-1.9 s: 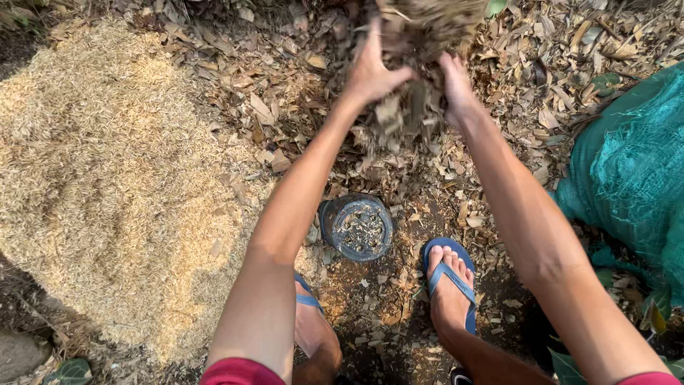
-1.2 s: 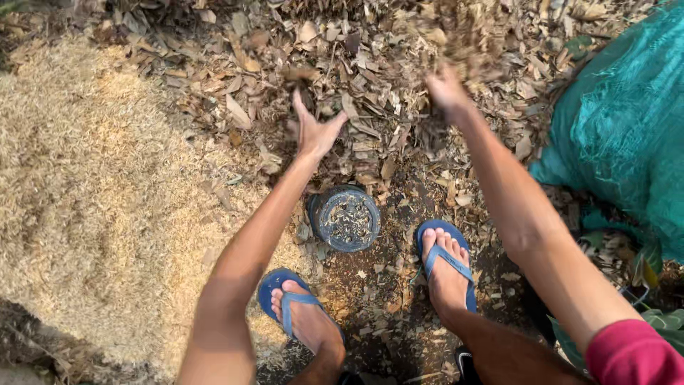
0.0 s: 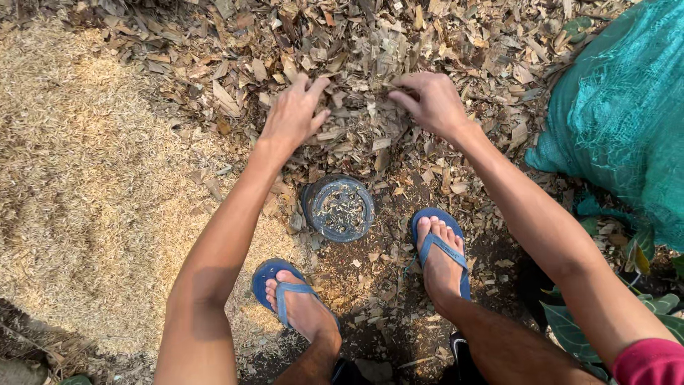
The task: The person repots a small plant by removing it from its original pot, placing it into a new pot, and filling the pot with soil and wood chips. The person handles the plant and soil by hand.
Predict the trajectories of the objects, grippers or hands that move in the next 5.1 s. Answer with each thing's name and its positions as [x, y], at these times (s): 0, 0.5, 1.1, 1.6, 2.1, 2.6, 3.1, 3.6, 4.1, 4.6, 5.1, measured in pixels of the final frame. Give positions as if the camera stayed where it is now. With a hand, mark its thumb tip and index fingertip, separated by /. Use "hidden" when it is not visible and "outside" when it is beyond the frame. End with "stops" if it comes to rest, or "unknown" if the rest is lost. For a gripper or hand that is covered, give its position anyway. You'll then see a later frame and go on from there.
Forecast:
left hand: [323, 113]/[321, 84] [323, 105]/[324, 100] [332, 105]/[333, 88] [320, 77]/[326, 70] [377, 99]/[375, 87] [380, 113]/[381, 102] [380, 117]/[377, 109] [327, 104]/[332, 86] [330, 108]/[322, 98] [330, 100]/[334, 96] [361, 117]/[364, 90]
right hand: [393, 97]/[391, 87] [421, 92]/[415, 88] [424, 92]/[425, 77] [412, 98]/[410, 86] [446, 85]/[446, 53] [431, 104]/[425, 87] [387, 131]/[384, 124] [555, 30]/[548, 26] [368, 97]/[358, 80] [346, 108]/[345, 84] [410, 80]/[408, 84]

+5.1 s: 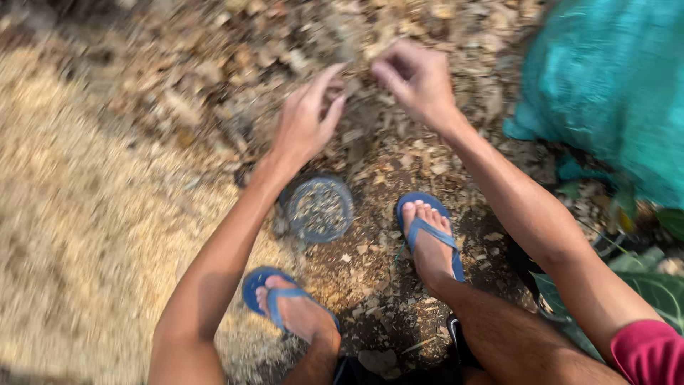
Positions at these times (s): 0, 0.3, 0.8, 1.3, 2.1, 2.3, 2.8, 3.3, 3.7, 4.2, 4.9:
bunch of dry leaves and wood chips: [353, 86] [353, 86] [353, 86] [353, 86] [353, 86] [353, 86] [353, 86] outside outside [315, 2] [335, 55]
left hand: [339, 101]/[338, 71] [294, 153]/[276, 110] [299, 163]/[271, 128] [297, 160]/[269, 127] [332, 121]/[310, 83] [340, 115]/[318, 75] [314, 72]/[296, 40] outside outside outside [285, 155]/[238, 102]
right hand: [386, 52]/[385, 57] [416, 184]/[418, 171] [429, 230]/[415, 204] [428, 224]/[418, 202] [428, 213]/[420, 189] [428, 210]/[423, 185] [422, 200]/[434, 191] outside outside outside [400, 219]/[396, 204]

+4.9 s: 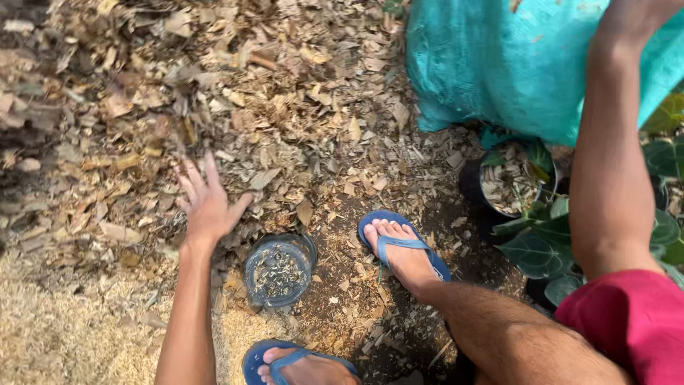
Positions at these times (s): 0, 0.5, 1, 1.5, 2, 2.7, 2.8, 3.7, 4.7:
bunch of dry leaves and wood chips: [240, 118] [240, 118] [240, 118] [240, 118] [240, 118] [207, 65] [223, 72] [214, 90] [199, 87]
left hand: [256, 192]/[204, 150] [262, 194]/[214, 153] [279, 158]/[234, 107] [278, 146]/[236, 95] [280, 140]/[242, 85] [263, 43]/[220, 8] [290, 52]/[240, 12] [232, 98]/[179, 94] [236, 95]/[220, 100]
right hand: [374, 241]/[372, 225] [392, 255]/[377, 234] [389, 239]/[379, 217] [375, 218]/[386, 207] [378, 222]/[370, 202] [279, 30]/outside outside [313, 19]/[318, 28] [317, 50]/[311, 8]

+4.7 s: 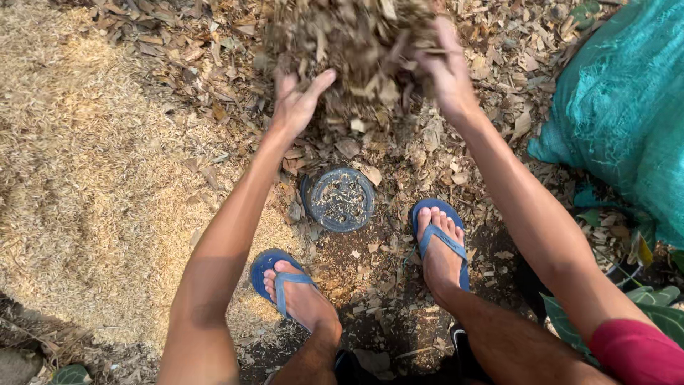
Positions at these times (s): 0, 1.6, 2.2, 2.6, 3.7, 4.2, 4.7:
bunch of dry leaves and wood chips: [358, 56] [358, 48] [350, 64] [338, 45] [360, 81] [369, 87] [354, 81]
left hand: [330, 73]/[301, 71] outside [335, 14]/outside outside [339, 80]/[291, 86] [297, 94]/[262, 99] [360, 82]/[333, 79]

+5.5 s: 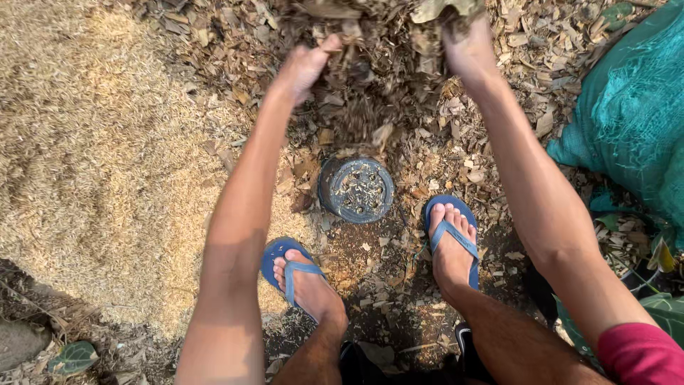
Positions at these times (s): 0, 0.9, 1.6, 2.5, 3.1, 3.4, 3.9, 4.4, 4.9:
black plastic plant pot: [600, 249] [600, 249] [600, 249] [600, 249] [600, 249] [600, 249] [523, 205] [512, 216] [554, 223]
small green plant with root ball: [627, 241] [627, 241] [627, 241] [627, 241] [627, 241] [627, 241] [558, 202] [538, 203] [572, 211]
bunch of dry leaves and wood chips: [383, 53] [382, 35] [406, 59] stops
left hand: [343, 37]/[331, 58] [334, 68]/[331, 37] [260, 129]/[257, 100] [441, 243]/[436, 176] [411, 212]/[403, 155] [389, 209]/[378, 157] [398, 212]/[386, 155] [403, 215]/[398, 164] [414, 186]/[424, 160]
right hand: [442, 26]/[454, 7] [372, 98]/[363, 63] [468, 152]/[479, 129] [479, 223]/[471, 213] [494, 235]/[483, 220] [541, 198]/[522, 181] [503, 213]/[480, 217] [513, 227]/[495, 240] [563, 234]/[528, 239]

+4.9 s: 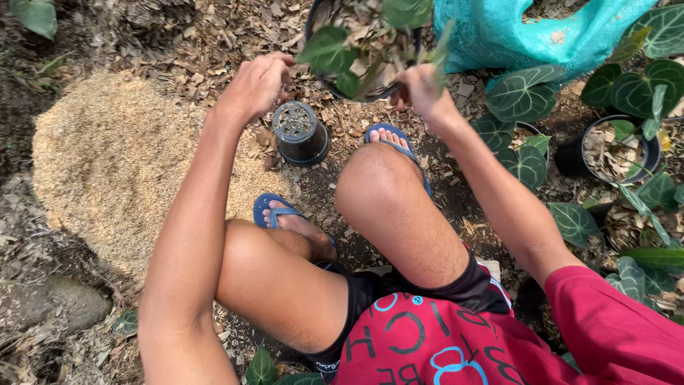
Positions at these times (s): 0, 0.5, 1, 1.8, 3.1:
black plastic plant pot: [361, 48] [357, 45] [321, 36] [381, 8] [344, 15]
small green plant with root ball: [369, 37] [367, 20] [374, 11] [443, 25] [411, 54]
left hand: [276, 67]/[290, 63] [342, 109]/outside [327, 87]/outside unknown
right hand: [403, 71]/[392, 91] [423, 37]/[415, 65] [391, 24]/outside [382, 12]/[363, 15] [388, 49]/[361, 39]

